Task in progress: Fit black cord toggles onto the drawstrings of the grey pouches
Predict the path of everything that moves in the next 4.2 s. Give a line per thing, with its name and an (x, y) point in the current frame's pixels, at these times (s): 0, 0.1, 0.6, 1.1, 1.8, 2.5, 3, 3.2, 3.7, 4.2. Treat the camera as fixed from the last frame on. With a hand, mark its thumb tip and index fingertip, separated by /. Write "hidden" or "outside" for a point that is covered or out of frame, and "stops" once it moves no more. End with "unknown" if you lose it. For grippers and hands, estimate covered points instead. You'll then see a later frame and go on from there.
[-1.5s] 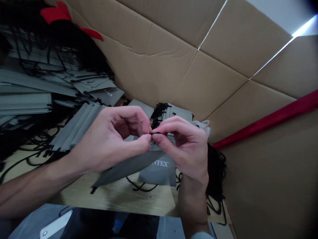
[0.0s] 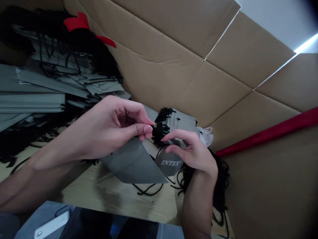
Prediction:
grey INTEX drawstring pouch: (130, 163) (132, 162) (135, 161) (136, 162) (137, 162) (136, 162) (136, 162) (136, 162) (136, 160) (135, 159)
left hand: (155, 127)/(152, 137) (156, 129)/(153, 136) (160, 133)/(156, 139) (160, 133)/(156, 140) (163, 135)/(156, 140) (163, 136)/(157, 141) (160, 136)/(157, 141) (164, 137)/(157, 142) (159, 129)/(153, 131) (158, 128)/(153, 130)
right hand: (162, 147)/(162, 143) (165, 147)/(165, 142) (166, 144)/(166, 137) (167, 142)/(167, 135) (166, 142)/(169, 134) (166, 141)/(169, 134) (167, 142)/(170, 134) (167, 141)/(170, 134) (170, 130)/(169, 134) (171, 128)/(172, 136)

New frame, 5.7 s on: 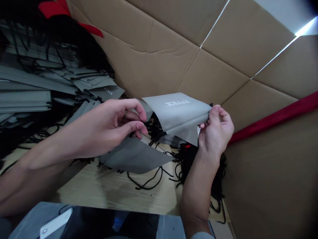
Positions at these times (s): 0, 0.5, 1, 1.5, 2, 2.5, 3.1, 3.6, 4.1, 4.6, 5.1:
grey INTEX drawstring pouch: (133, 156) (136, 156) (133, 162) (130, 184) (132, 169) (130, 171) (129, 169) (128, 170) (128, 168) (128, 167) (131, 156)
grey INTEX drawstring pouch: (178, 110) (180, 104) (168, 118) (152, 145) (161, 150) (159, 149) (159, 149) (159, 149) (159, 149) (160, 149) (177, 147)
left hand: (144, 123)/(147, 123) (151, 122)/(151, 119) (153, 126)/(150, 125) (154, 127)/(151, 124) (159, 132)/(148, 132) (161, 132)/(146, 134) (159, 132)/(144, 135) (160, 129)/(146, 134) (162, 132)/(147, 134) (161, 131)/(147, 134) (159, 127)/(146, 128)
right hand: (217, 102)/(215, 111) (214, 102)/(213, 112) (191, 112)/(194, 111) (160, 129)/(160, 131) (163, 133)/(167, 139) (160, 134)/(164, 137) (161, 132)/(164, 137) (162, 133)/(165, 137) (162, 131)/(165, 136) (162, 131)/(165, 136) (182, 131)/(184, 136)

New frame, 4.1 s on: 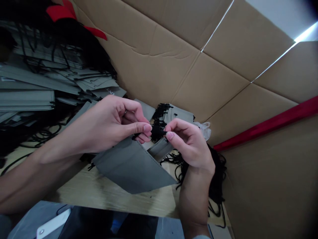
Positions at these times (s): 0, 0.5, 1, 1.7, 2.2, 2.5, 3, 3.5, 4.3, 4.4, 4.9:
grey INTEX drawstring pouch: (129, 167) (129, 167) (132, 156) (135, 154) (156, 155) (182, 167) (166, 170) (153, 166) (153, 152) (152, 152) (154, 159)
grey INTEX drawstring pouch: (160, 149) (160, 149) (177, 148) (173, 168) (169, 191) stops
left hand: (163, 133)/(148, 134) (162, 132)/(148, 134) (160, 128)/(147, 129) (162, 119)/(151, 118) (140, 130)/(163, 122) (157, 141)/(163, 145) (153, 150)/(150, 151) (164, 134)/(164, 132) (156, 133)/(161, 134) (156, 133)/(162, 136) (156, 136)/(157, 137)
right hand: (163, 132)/(166, 137) (163, 132)/(166, 138) (182, 132)/(184, 137) (152, 144)/(155, 146) (174, 130)/(176, 138) (167, 131)/(169, 132) (182, 129)/(171, 119) (160, 138)/(174, 136) (168, 135)/(165, 136) (168, 135)/(165, 136) (166, 138)/(164, 136)

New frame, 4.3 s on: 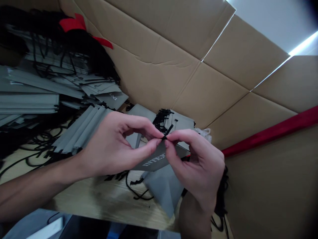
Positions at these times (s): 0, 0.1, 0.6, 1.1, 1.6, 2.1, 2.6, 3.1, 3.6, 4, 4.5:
grey INTEX drawstring pouch: (155, 159) (155, 159) (156, 166) (155, 171) (151, 183) (154, 177) (152, 189) (160, 170) (157, 173) (154, 181) (147, 197)
left hand: (159, 140)/(164, 141) (158, 140)/(164, 143) (159, 143)/(160, 144) (155, 145)/(158, 147) (154, 151)/(157, 154) (153, 148)/(152, 158) (153, 150)/(155, 152) (152, 152)/(160, 154) (161, 154)/(163, 149) (164, 157)/(156, 170) (164, 165)/(140, 179)
right hand: (170, 142)/(168, 143) (170, 142)/(167, 144) (168, 144)/(166, 143) (166, 147)/(163, 147) (162, 152)/(162, 150) (166, 148)/(164, 149) (168, 149)/(166, 155) (169, 148)/(165, 153) (171, 148)/(171, 153) (167, 167)/(173, 144) (169, 166)/(174, 163)

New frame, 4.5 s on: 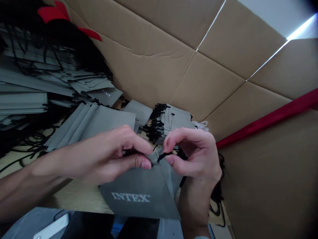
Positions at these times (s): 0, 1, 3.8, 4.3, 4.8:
grey INTEX drawstring pouch: (139, 189) (138, 173) (122, 188) (120, 207) (133, 176)
left hand: (156, 158)/(132, 172) (149, 149)/(134, 163) (133, 150)/(142, 156) (136, 170)/(130, 195) (145, 150)/(130, 165)
right hand: (162, 158)/(166, 155) (163, 137)/(168, 141) (161, 176)/(162, 135) (160, 180)/(161, 160) (167, 153)/(171, 134)

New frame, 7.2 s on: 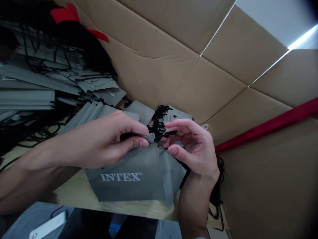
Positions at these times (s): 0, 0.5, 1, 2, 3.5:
grey INTEX drawstring pouch: (127, 173) (132, 165) (148, 155) (142, 161) (144, 160)
left hand: (150, 142)/(134, 154) (152, 137)/(131, 143) (164, 136)/(163, 130) (160, 135)/(158, 129) (164, 139)/(160, 137)
right hand: (162, 151)/(167, 126) (170, 131)/(172, 128) (164, 132)/(161, 130) (166, 131)/(165, 122) (165, 134)/(166, 127)

